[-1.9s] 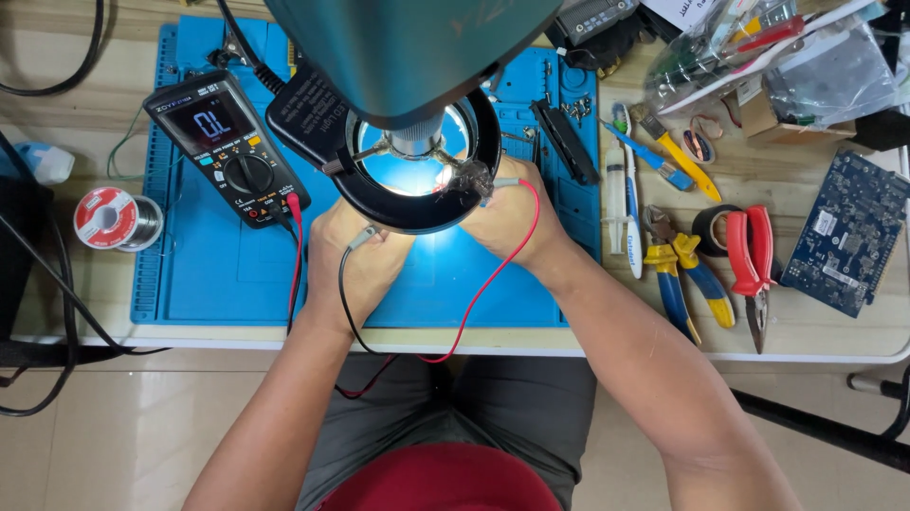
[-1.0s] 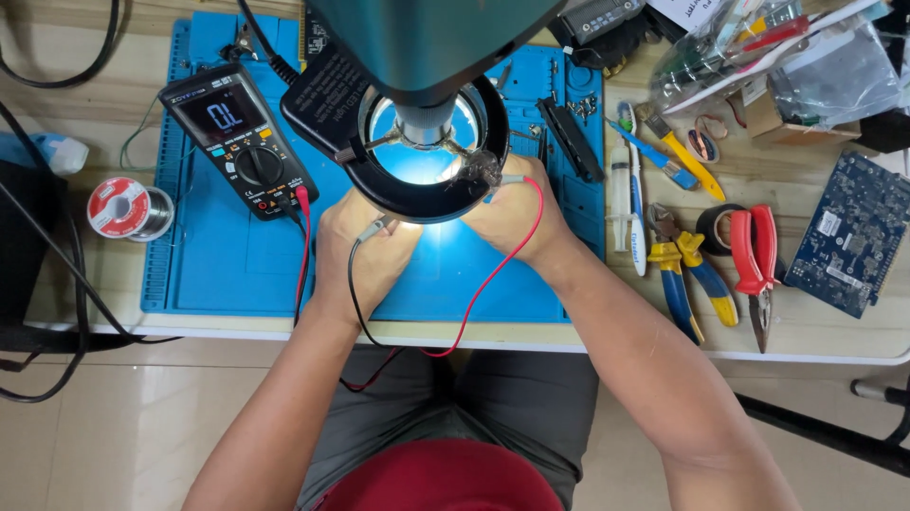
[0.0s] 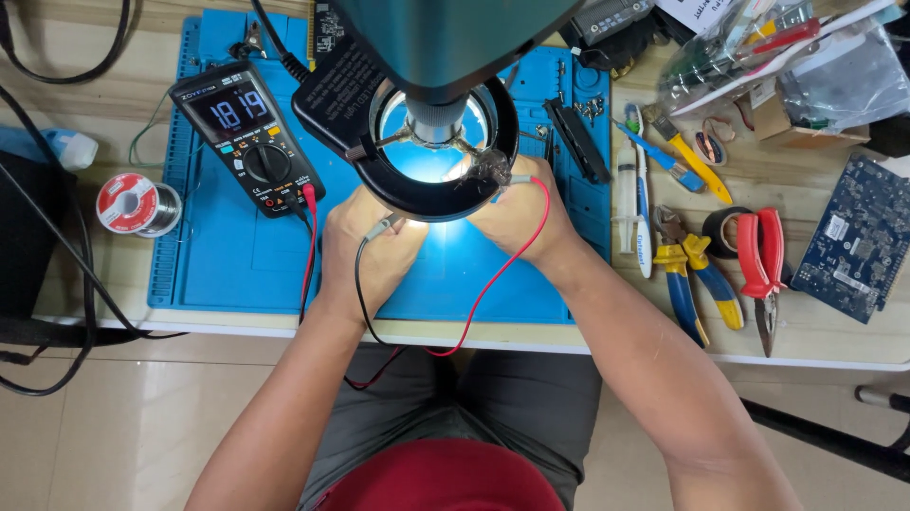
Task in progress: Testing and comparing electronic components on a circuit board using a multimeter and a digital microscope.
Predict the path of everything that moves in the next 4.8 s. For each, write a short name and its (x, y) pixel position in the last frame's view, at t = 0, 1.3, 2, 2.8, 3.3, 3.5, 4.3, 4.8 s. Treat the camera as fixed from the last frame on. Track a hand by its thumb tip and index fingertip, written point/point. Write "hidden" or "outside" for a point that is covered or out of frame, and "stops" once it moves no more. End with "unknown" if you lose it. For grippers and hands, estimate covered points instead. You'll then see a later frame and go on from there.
red multimeter probe: (512, 179) (518, 179) (519, 179) (520, 179) (520, 178) (520, 178) (491, 182) (489, 187)
black multimeter probe: (387, 223) (390, 220) (390, 220) (391, 219) (390, 219) (391, 219) (402, 210) (405, 210)
left hand: (399, 219)/(399, 226) (397, 221)/(395, 229) (396, 221)/(394, 229) (396, 223)/(397, 229) (396, 222)/(396, 229) (396, 222)/(397, 228) (413, 214)/(411, 210) (416, 212)/(410, 214)
right hand: (454, 184)/(462, 189) (461, 189)/(476, 199) (457, 188)/(472, 198) (452, 185)/(465, 193) (458, 184)/(469, 189) (458, 185)/(469, 188) (475, 187)/(476, 198) (461, 190)/(451, 182)

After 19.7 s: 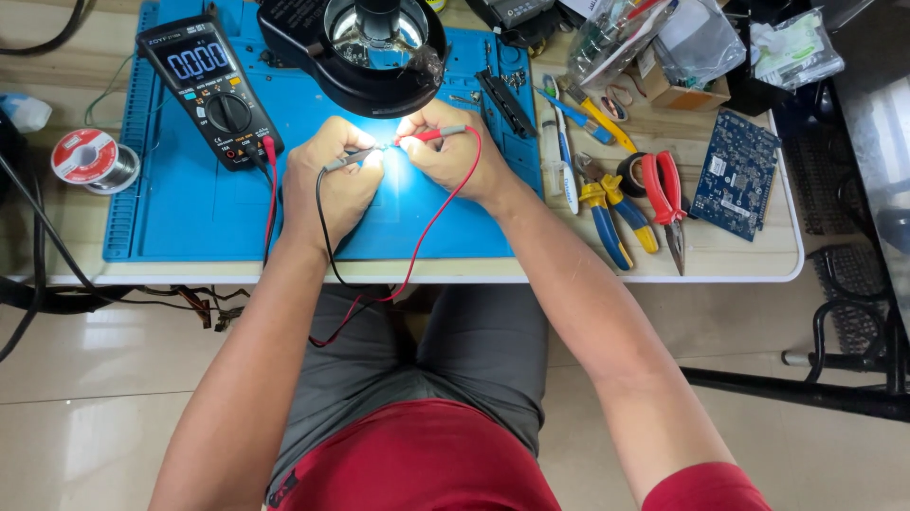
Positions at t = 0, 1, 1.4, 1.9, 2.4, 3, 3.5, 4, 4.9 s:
red multimeter probe: (428, 135) (430, 124) (427, 146) (387, 164) (385, 161) (377, 157) (380, 159) (376, 160) (395, 169)
black multimeter probe: (354, 156) (350, 154) (365, 159) (357, 161) (354, 158) (346, 154) (345, 155) (336, 150) (345, 157)
left hand: (370, 162)/(370, 151) (368, 155)/(367, 152) (382, 152)/(381, 135) (374, 160)/(377, 139) (367, 157)/(365, 135) (353, 160)/(361, 131) (354, 161)/(358, 134) (343, 151)/(356, 126) (357, 153)/(364, 142)
right hand: (410, 140)/(401, 134) (405, 129)/(404, 127) (398, 146)/(399, 131) (429, 109)/(424, 115) (568, 18)/(572, 19) (596, 92)/(584, 62) (513, 487)/(537, 501) (527, 495)/(532, 487) (426, 231)/(433, 202)

